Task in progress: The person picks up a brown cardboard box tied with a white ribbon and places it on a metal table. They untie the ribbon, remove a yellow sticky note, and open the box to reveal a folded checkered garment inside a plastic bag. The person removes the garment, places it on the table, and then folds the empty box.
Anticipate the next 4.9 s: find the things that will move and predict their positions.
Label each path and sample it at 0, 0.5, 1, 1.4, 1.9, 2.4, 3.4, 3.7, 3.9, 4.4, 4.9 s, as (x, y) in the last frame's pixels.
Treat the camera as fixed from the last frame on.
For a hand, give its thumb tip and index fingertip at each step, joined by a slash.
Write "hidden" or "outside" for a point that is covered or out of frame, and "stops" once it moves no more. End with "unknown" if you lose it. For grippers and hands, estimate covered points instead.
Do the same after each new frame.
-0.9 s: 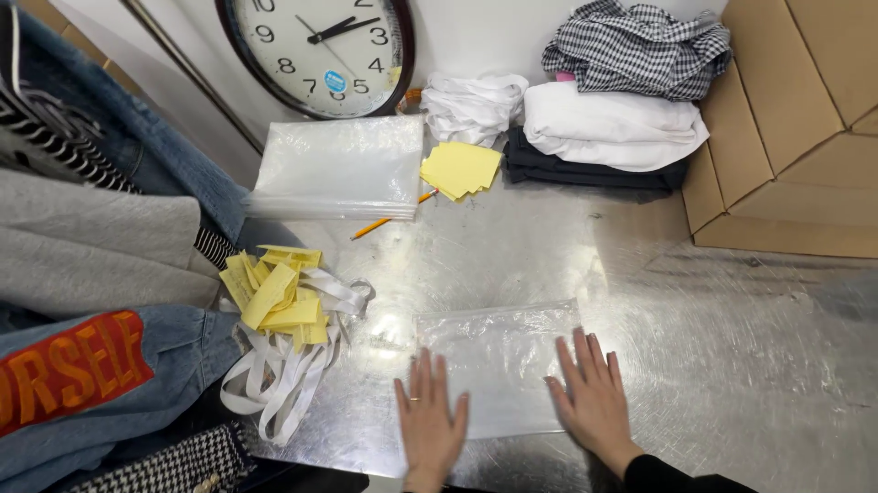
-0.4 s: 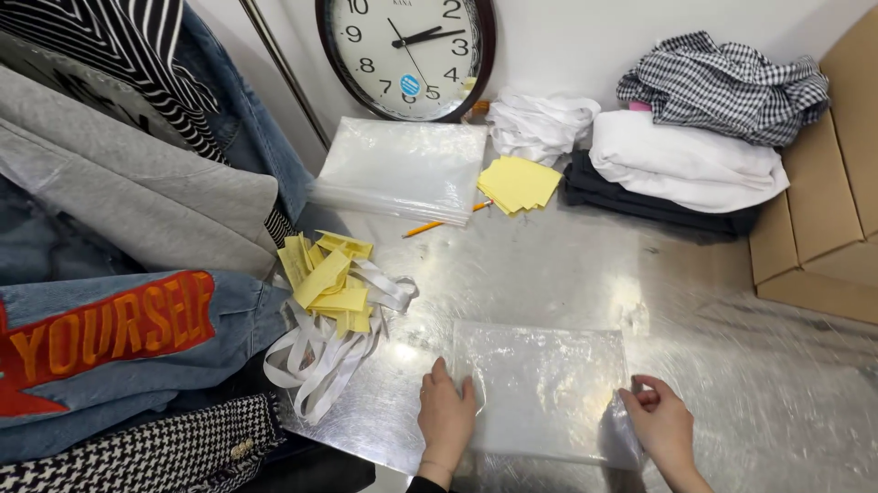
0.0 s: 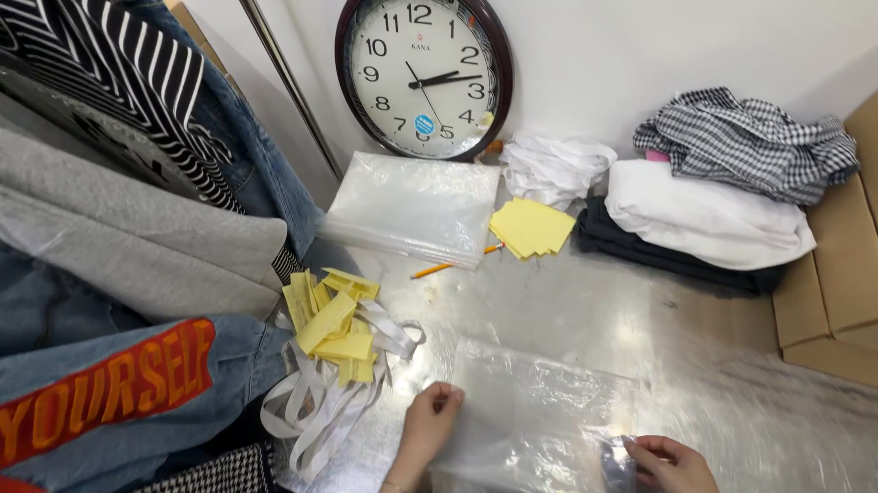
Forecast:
clear plastic bag: (538, 422) (432, 217) (415, 204) (403, 212) stops
left hand: (458, 393)/(458, 397) (364, 188)/(363, 188) (352, 185)/(339, 174) (390, 198)/(372, 177) (495, 295)/(494, 268) (574, 369)/(583, 338) outside outside outside unknown
right hand: (626, 444)/(629, 446) (503, 234)/(515, 228) (461, 202)/(474, 198) (554, 194)/(555, 193) (709, 329)/(710, 312) (850, 466)/(839, 441) outside unknown

